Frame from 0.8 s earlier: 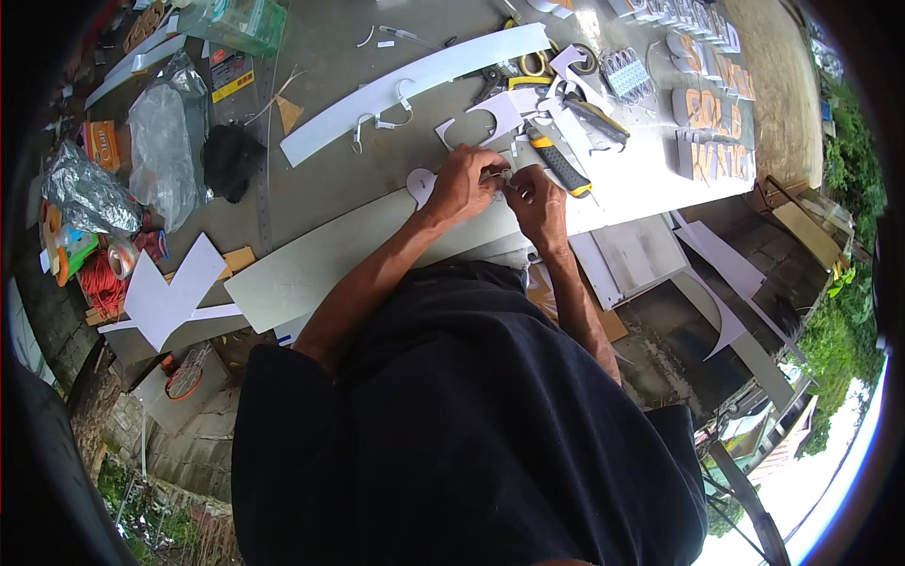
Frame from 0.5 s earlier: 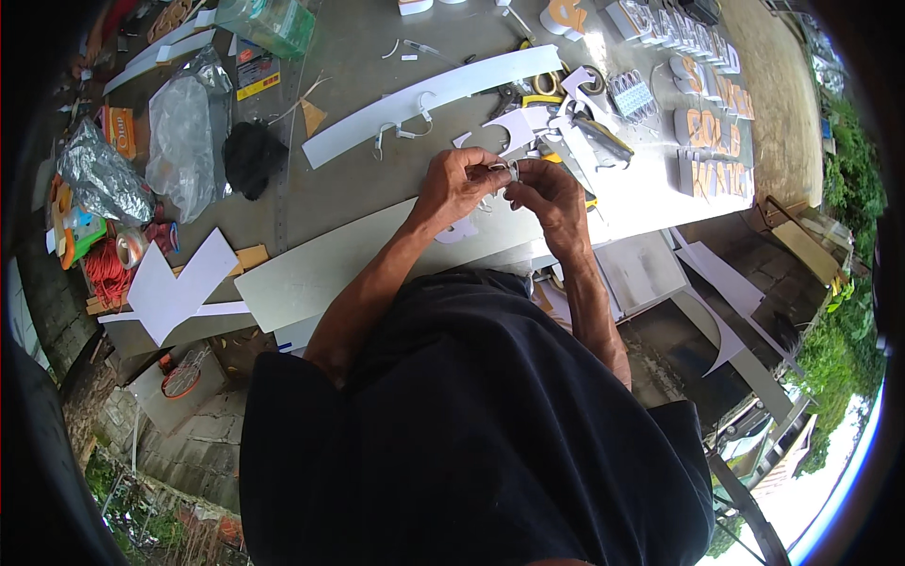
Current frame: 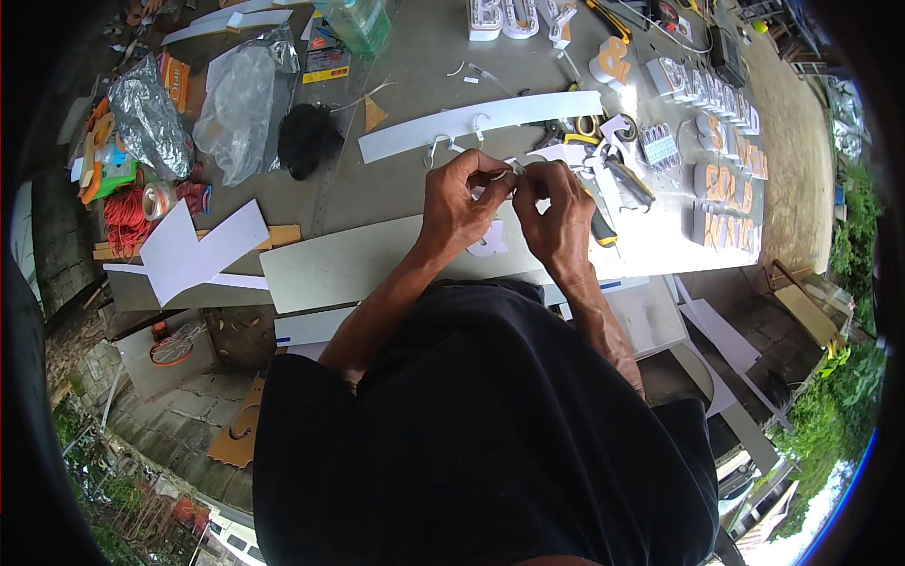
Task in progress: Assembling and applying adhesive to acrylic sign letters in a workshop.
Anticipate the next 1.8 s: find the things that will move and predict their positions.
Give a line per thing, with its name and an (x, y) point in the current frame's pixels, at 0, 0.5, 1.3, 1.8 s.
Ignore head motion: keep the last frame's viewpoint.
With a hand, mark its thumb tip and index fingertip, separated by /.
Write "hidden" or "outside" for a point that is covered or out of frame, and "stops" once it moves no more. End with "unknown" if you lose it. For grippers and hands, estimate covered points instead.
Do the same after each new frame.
small bent white acrylic strip: (508, 170) (498, 173) (482, 197) (491, 201)
short curved white strip piece: hidden (525, 160) (609, 145) hidden
left hand: (509, 183)/(506, 173) (489, 168)/(495, 157) (476, 198)/(485, 180) (489, 213)/(487, 158)
right hand: (525, 182)/(531, 173) (531, 167)/(527, 167) (619, 147)/(612, 144) (507, 196)/(501, 182)

